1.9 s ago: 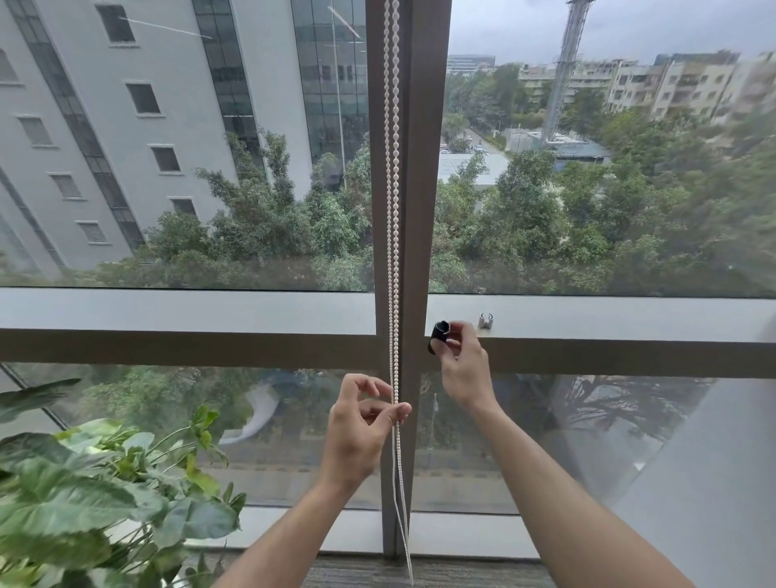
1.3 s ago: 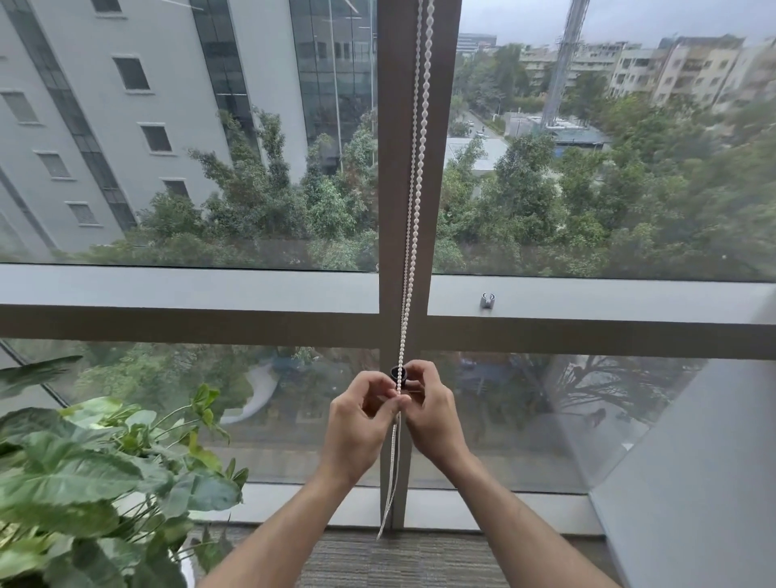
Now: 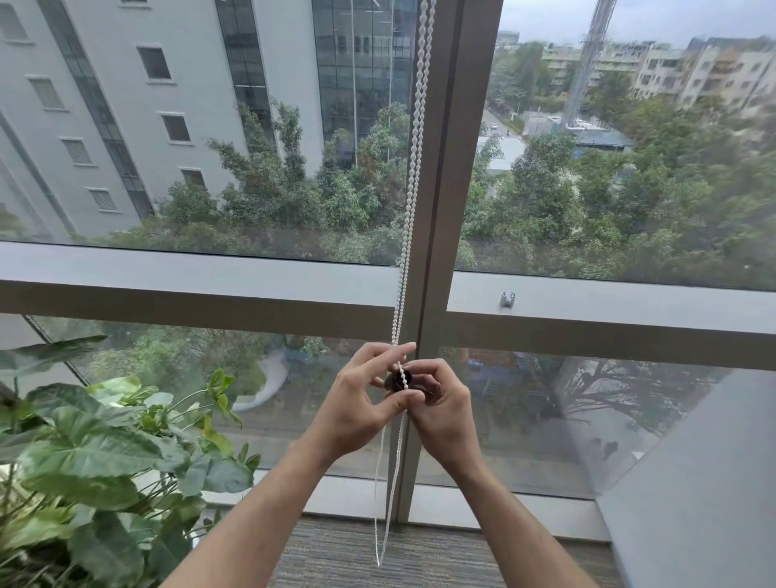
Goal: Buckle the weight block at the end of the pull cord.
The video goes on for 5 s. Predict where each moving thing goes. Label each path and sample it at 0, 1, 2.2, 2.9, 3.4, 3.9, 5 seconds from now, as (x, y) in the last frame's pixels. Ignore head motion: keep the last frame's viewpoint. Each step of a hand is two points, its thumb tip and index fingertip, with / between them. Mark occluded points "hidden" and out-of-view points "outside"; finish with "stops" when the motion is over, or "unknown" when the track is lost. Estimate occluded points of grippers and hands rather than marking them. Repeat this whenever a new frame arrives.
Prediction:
black cord weight: (399, 381) (411, 366) (419, 363) (413, 349) (404, 349) (406, 349) (417, 355)
small silver cap clip: (507, 301) (507, 301) (499, 305) (440, 340) (423, 342) (416, 341) (423, 350)
white beaded pull cord: (401, 285) (423, 281) (413, 274) (404, 272) (411, 271) (428, 275) (407, 271)
left hand: (419, 392)/(416, 341) (433, 379)/(428, 337) (442, 377)/(435, 335) (436, 363)/(422, 324) (432, 360)/(430, 327) (436, 361)/(436, 339) (439, 375)/(444, 339)
right hand: (396, 385)/(404, 370) (430, 379)/(438, 357) (482, 301)/(490, 307) (433, 352)/(425, 317) (429, 347)/(410, 328) (423, 343)/(406, 324) (424, 354)/(411, 340)

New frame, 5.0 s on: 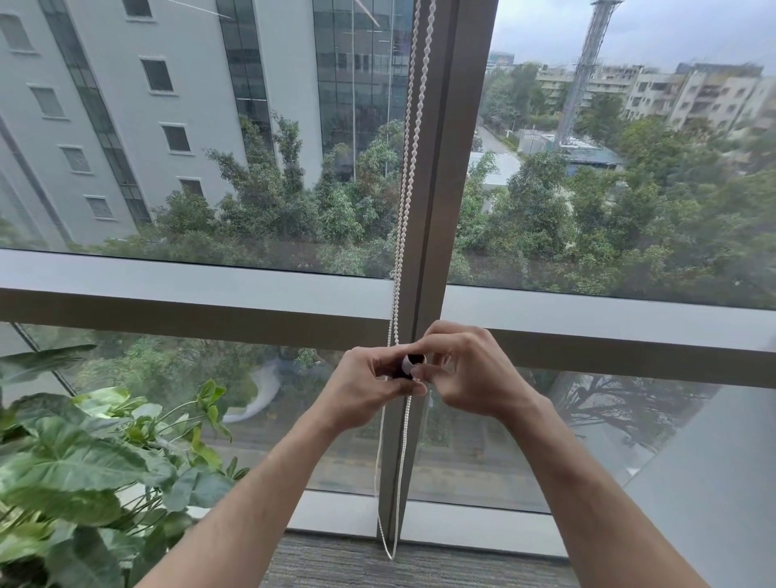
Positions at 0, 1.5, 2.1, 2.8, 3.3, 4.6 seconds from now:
black cord weight: (406, 369) (392, 402) (384, 462) (386, 529) (391, 552) (382, 575)
small silver cap clip: (411, 364) (396, 405) (367, 451) (367, 519) (378, 543) (383, 568)
white beaded pull cord: (398, 285) (407, 312) (380, 335) (379, 386) (388, 420) (381, 483)
left hand: (428, 389)/(433, 353) (414, 419)/(424, 375) (373, 425)/(368, 408) (378, 452)/(379, 448) (389, 487)/(391, 481) (389, 538)/(390, 533)
right hand: (413, 368)/(401, 354) (405, 411)/(391, 392) (383, 466)/(381, 452) (375, 543)/(374, 518) (380, 568)/(378, 543) (385, 577)/(386, 567)

